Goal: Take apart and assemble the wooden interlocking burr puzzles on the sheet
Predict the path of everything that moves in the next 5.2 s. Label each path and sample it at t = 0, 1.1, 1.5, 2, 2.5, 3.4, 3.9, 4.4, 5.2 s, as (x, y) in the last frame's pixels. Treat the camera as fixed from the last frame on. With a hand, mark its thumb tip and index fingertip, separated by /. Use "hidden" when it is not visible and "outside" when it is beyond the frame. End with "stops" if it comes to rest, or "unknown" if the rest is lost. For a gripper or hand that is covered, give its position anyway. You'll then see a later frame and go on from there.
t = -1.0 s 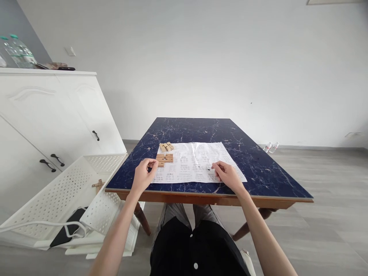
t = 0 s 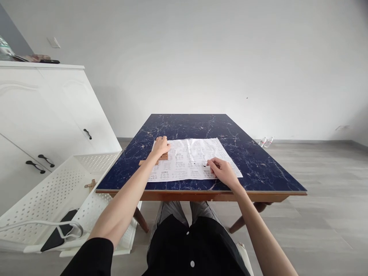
pale notched wooden burr piece: hidden (190, 170) (189, 172) (183, 170) (182, 161) (189, 161) (186, 163) (182, 163) (190, 165)
pale notched wooden burr piece: hidden hidden hidden (195, 175) (198, 161) (201, 160) (199, 161) (198, 160) (194, 169)
right hand: (207, 160)/(208, 168) (206, 166)/(209, 174) (203, 167)/(203, 169) (198, 177)/(198, 174) (205, 161)/(202, 163) (203, 163)/(201, 159) (205, 159)/(203, 166) (206, 159)/(204, 161) (198, 168)/(197, 165)

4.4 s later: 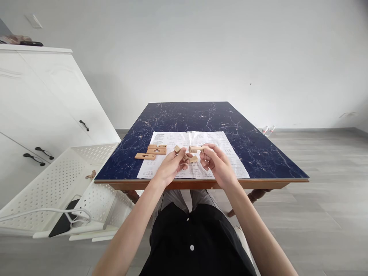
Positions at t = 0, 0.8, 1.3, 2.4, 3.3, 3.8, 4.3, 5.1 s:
pale notched wooden burr piece: (179, 151) (187, 153) (189, 153) (190, 153) (188, 154) (188, 155) (187, 156) (178, 153)
pale notched wooden burr piece: (197, 149) (192, 157) (194, 156) (190, 156) (187, 154) (187, 156) (185, 156) (178, 150)
left hand: (189, 147)/(189, 154) (200, 160)/(195, 152) (201, 163)/(196, 149) (200, 166)/(197, 149) (197, 165)/(195, 155) (197, 169)/(192, 153) (196, 169)/(192, 153) (186, 161)/(178, 145)
right hand: (205, 147)/(203, 149) (196, 156)/(195, 153) (196, 156)/(198, 156) (197, 152)/(199, 159) (194, 153)/(195, 159) (194, 154)/(195, 161) (193, 154)/(194, 160) (194, 162)/(191, 157)

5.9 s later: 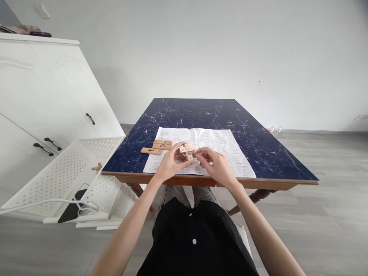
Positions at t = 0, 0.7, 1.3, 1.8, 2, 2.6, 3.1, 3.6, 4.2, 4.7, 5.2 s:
pale notched wooden burr piece: (188, 150) (189, 153) (188, 156) (190, 156) (190, 158) (190, 156) (202, 141) (230, 131) stops
flat slotted wooden slat: (163, 142) (163, 142) (163, 142) (163, 142) (163, 142) (163, 142) (163, 142) (163, 142) (163, 142) (165, 142) (179, 143)
flat slotted wooden slat: (151, 151) (151, 151) (151, 151) (151, 151) (151, 151) (151, 151) (151, 151) (151, 151) (157, 152) (163, 152) (178, 154)
flat slotted wooden slat: (162, 146) (162, 146) (162, 146) (162, 146) (162, 146) (162, 146) (162, 146) (162, 146) (162, 146) (164, 147) (180, 148)
left hand: (196, 162)/(189, 143) (197, 166)/(192, 145) (198, 169)/(194, 147) (194, 168)/(193, 147) (194, 171)/(194, 148) (193, 169)/(192, 148) (193, 164)/(190, 142) (193, 163)/(193, 152) (167, 149)/(163, 140) (167, 153)/(156, 138) (183, 154)/(177, 141)
right hand: (198, 156)/(195, 155) (198, 158)/(196, 154) (196, 159)/(193, 156) (196, 155)/(199, 162) (197, 154)/(203, 168) (196, 155)/(201, 168) (209, 140)/(206, 150) (233, 127)/(233, 137) (210, 152)/(215, 162) stops

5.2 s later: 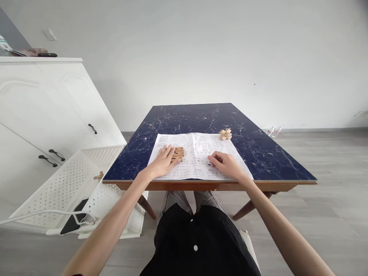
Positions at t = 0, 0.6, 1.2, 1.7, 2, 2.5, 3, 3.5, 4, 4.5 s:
flat slotted wooden slat: (178, 149) (185, 150) (179, 141) (184, 142) (187, 143) (182, 145) (186, 143) (186, 142) (180, 145) (180, 151)
flat slotted wooden slat: (177, 159) (185, 160) (182, 162) (202, 140) (196, 139) (187, 140) (181, 144) (182, 146) (175, 143) (176, 145)
flat slotted wooden slat: (178, 154) (183, 156) (183, 156) (183, 156) (183, 156) (183, 156) (183, 156) (183, 156) (180, 157) (191, 137)
left hand: (182, 160)/(176, 147) (181, 150)/(180, 147) (176, 143)/(176, 145) (177, 143)/(178, 142) (180, 144)/(181, 144) (180, 144)/(181, 144) (180, 144)/(178, 145) (181, 143)/(180, 146) (173, 139)/(173, 146) (173, 139)/(176, 147)
right hand: (208, 156)/(213, 166) (201, 157)/(204, 161) (186, 164)/(189, 160) (203, 144)/(203, 147) (196, 143)/(193, 144) (191, 152)/(186, 136) (186, 156)/(179, 139) (190, 150)/(193, 137) (183, 157)/(186, 154) (197, 135)/(196, 139)

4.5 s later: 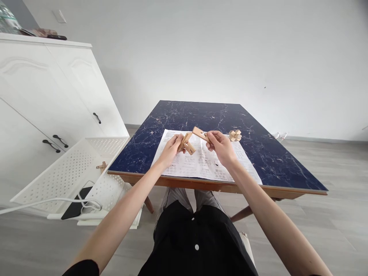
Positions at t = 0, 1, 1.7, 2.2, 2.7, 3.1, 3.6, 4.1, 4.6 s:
flat slotted wooden slat: (189, 147) (190, 154) (191, 152) (195, 154) (220, 145) (248, 143) stops
flat slotted wooden slat: (185, 141) (186, 146) (184, 146) (189, 149) (220, 144) (248, 144) stops
flat slotted wooden slat: (201, 134) (194, 145) (196, 145) (200, 149) (220, 144) (249, 144) stops
left hand: (183, 134)/(185, 142) (189, 142)/(183, 147) (190, 134)/(192, 142) (196, 134)/(197, 145) (180, 139)/(179, 142) (173, 145)/(172, 146) (174, 142)/(174, 142) (185, 133)/(184, 135) (177, 128)/(177, 130)
right hand: (208, 132)/(205, 137) (194, 145)/(192, 143) (195, 145)/(195, 143) (200, 153)/(198, 150) (226, 143)/(225, 144) (252, 141)/(259, 144) (233, 151)/(234, 152) (225, 153)/(225, 156) (224, 152)/(224, 157)

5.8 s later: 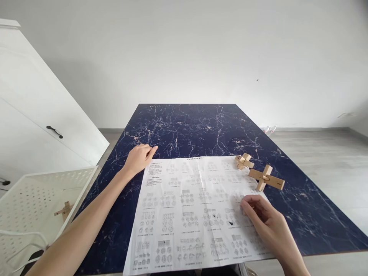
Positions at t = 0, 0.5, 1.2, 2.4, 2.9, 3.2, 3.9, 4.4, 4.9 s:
pale notched wooden burr piece: (244, 162) (244, 162) (244, 162) (201, 168) (193, 172) (194, 172) (192, 185) (193, 185) (190, 176)
left hand: (157, 148)/(148, 160) (158, 148)/(151, 155) (157, 148)/(151, 155) (190, 171)/(188, 173) (188, 172)/(188, 174) (193, 181)/(191, 166) (199, 201)/(196, 170) (199, 200)/(195, 169) (196, 190)/(191, 165)
right hand: (242, 202)/(242, 205) (241, 202)/(240, 206) (240, 153)/(240, 149) (207, 161)/(197, 161) (199, 174)/(194, 163) (199, 174)/(196, 174) (193, 186)/(194, 184) (198, 185)/(198, 182) (193, 189)/(192, 171)

